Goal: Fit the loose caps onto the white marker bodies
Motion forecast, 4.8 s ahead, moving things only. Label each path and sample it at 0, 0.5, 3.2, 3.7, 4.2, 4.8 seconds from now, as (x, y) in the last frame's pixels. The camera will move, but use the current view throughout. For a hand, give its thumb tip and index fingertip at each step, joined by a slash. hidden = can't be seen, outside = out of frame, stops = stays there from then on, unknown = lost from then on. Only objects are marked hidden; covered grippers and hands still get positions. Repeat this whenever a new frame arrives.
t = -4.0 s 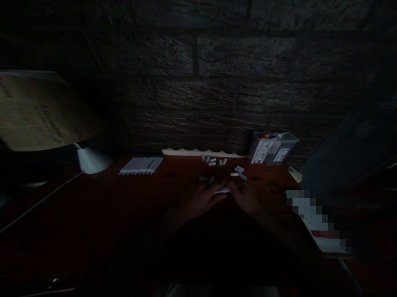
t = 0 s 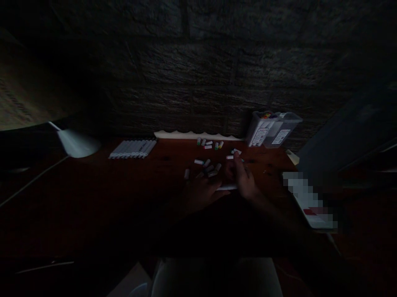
white marker with green ends: (226, 188) (212, 157) (228, 171) (228, 171) (228, 169) (225, 167)
white cap with green end: hidden hidden hidden (234, 156) (244, 147) (237, 153)
left hand: (226, 193)/(225, 181) (217, 167)/(220, 166) (228, 189)/(226, 187) (229, 184)/(227, 179) (227, 185)/(224, 183) (225, 180)/(220, 178)
right hand: (236, 152)/(231, 178) (232, 151)/(227, 152) (236, 154)/(227, 169) (227, 160)/(226, 155) (240, 151)/(239, 143) (235, 157)/(232, 145)

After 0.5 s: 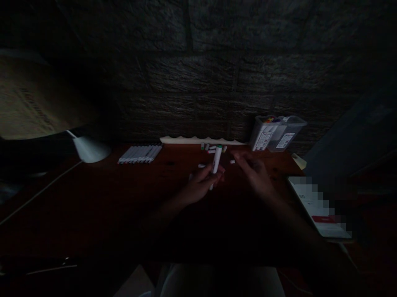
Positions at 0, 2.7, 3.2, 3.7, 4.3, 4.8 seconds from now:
white marker with green ends: (216, 163) (233, 176) (233, 176) (233, 174) (229, 172) (240, 166)
white cap with green end: hidden hidden (238, 161) (248, 153) (241, 158) (248, 150)
left hand: (221, 172)/(224, 171) (232, 194)/(231, 192) (233, 189)/(232, 184) (232, 190)/(229, 188) (229, 185)/(225, 183) (223, 174)/(222, 169)
right hand: (236, 156)/(231, 157) (239, 159)/(231, 174) (231, 166)/(230, 161) (243, 157)/(243, 148) (239, 162)/(236, 151) (240, 156)/(240, 157)

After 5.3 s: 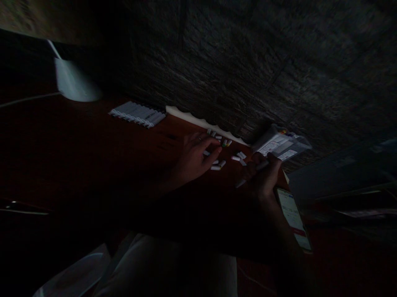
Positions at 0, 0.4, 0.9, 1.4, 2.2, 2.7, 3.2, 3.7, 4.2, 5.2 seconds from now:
white marker with green ends: (251, 174) (247, 169) (306, 118) (298, 127) (283, 142) hidden hidden hidden hidden hidden
white cap with green end: (287, 137) (309, 124) (337, 108) (326, 125) (308, 153) hidden hidden hidden hidden hidden
white dual-tip marker: hidden hidden hidden hidden hidden hidden hidden (202, 142) (208, 132) (211, 148)
left hand: (219, 151)/(219, 147) (212, 146)/(212, 141) (212, 148)/(211, 149) (211, 143)/(212, 138) (213, 146)/(207, 155) (200, 139)/(195, 141) (164, 129)/(164, 128) (200, 146)/(198, 142) (205, 138)/(211, 136) (213, 154)/(217, 147)
right hand: (272, 151)/(262, 164) (262, 152)/(249, 164) (322, 104)/(319, 111) unknown

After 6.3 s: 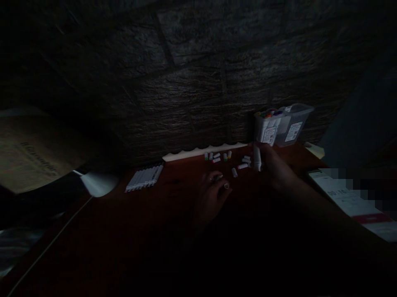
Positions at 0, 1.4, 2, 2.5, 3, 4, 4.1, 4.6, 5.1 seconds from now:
white dual-tip marker: (257, 158) (244, 175) (253, 159) (255, 163) (246, 165) (254, 158) (252, 162) (260, 155) (256, 156)
white cap with yellow end: (226, 186) (217, 180) (219, 180) (220, 177) (220, 178) (220, 177) (220, 178) (225, 182) (220, 177)
left hand: (230, 188)/(228, 184) (227, 184)/(225, 180) (226, 183)/(226, 175) (225, 182)/(224, 176) (226, 184)/(226, 176) (225, 182)/(223, 175) (225, 182)/(224, 177) (227, 184)/(227, 182) (224, 182)/(221, 176)
right hand: (255, 140)/(254, 147) (230, 183)/(225, 175) (238, 164)/(235, 156) (237, 172)/(233, 163) (235, 176)/(233, 169) (234, 170)/(233, 165) (232, 172)/(231, 167) (243, 157)/(239, 154) (237, 162)/(235, 158)

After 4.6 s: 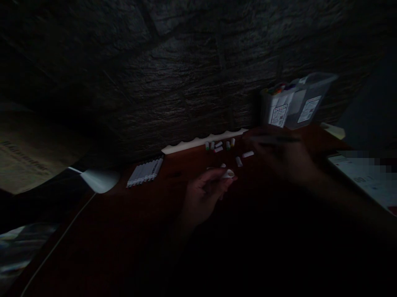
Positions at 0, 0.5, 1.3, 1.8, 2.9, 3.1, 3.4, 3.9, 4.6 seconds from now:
white dual-tip marker: (270, 140) (265, 142) (251, 145) (252, 148) (276, 132) (270, 136) (267, 138) (244, 149) (264, 139)
white cap with yellow end: (228, 174) (221, 169) (209, 164) (211, 168) (209, 174) (209, 174) hidden hidden hidden
white marker cap: hidden hidden hidden (206, 190) (208, 188) (208, 187) (209, 184) (218, 171) (212, 164)
left hand: (230, 177)/(230, 174) (227, 174)/(223, 168) (207, 159)/(217, 161) (214, 171)/(215, 168) (210, 191)/(207, 189) (212, 184)/(209, 186) (217, 187)/(214, 187) (218, 175)/(219, 172) (216, 170)/(216, 164)
right hand: (248, 145)/(243, 141) (241, 150)/(239, 146) (240, 144)/(241, 158) (242, 144)/(238, 155) (267, 125)/(270, 132) (262, 131)/(266, 135) (259, 133)/(264, 138) (241, 144)/(240, 153) (263, 126)/(240, 132)

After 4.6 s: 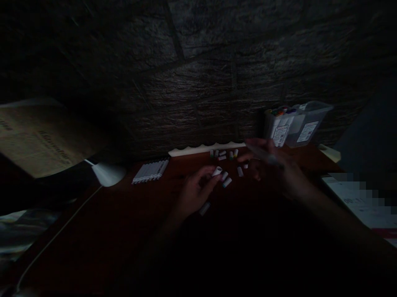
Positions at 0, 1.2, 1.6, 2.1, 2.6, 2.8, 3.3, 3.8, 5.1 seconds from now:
white dual-tip marker: (265, 156) (268, 156) (263, 156) (262, 159) (259, 159) (260, 159) (259, 161) (258, 159) (268, 174)
white marker cap: (217, 172) (222, 178) (216, 176) (216, 187) (217, 188) (217, 188) (217, 188) hidden hidden
white marker cap: (205, 208) (205, 208) (205, 208) (205, 208) (205, 208) (205, 208) (211, 206) (227, 205) (222, 181)
left hand: (220, 178)/(220, 172) (227, 184)/(226, 179) (221, 181)/(217, 175) (220, 181)/(215, 179) (218, 180)/(212, 183) (221, 205)/(211, 206) (219, 202)/(217, 204) (227, 208)/(233, 208) (228, 186)/(228, 180)
right hand: (265, 145)/(245, 147) (251, 158)/(247, 157) (248, 161)/(248, 167) (246, 162)/(248, 171) (244, 164)/(247, 172) (244, 164)/(246, 171) (243, 166)/(247, 174) (242, 164)/(251, 176) (240, 180)/(236, 177)

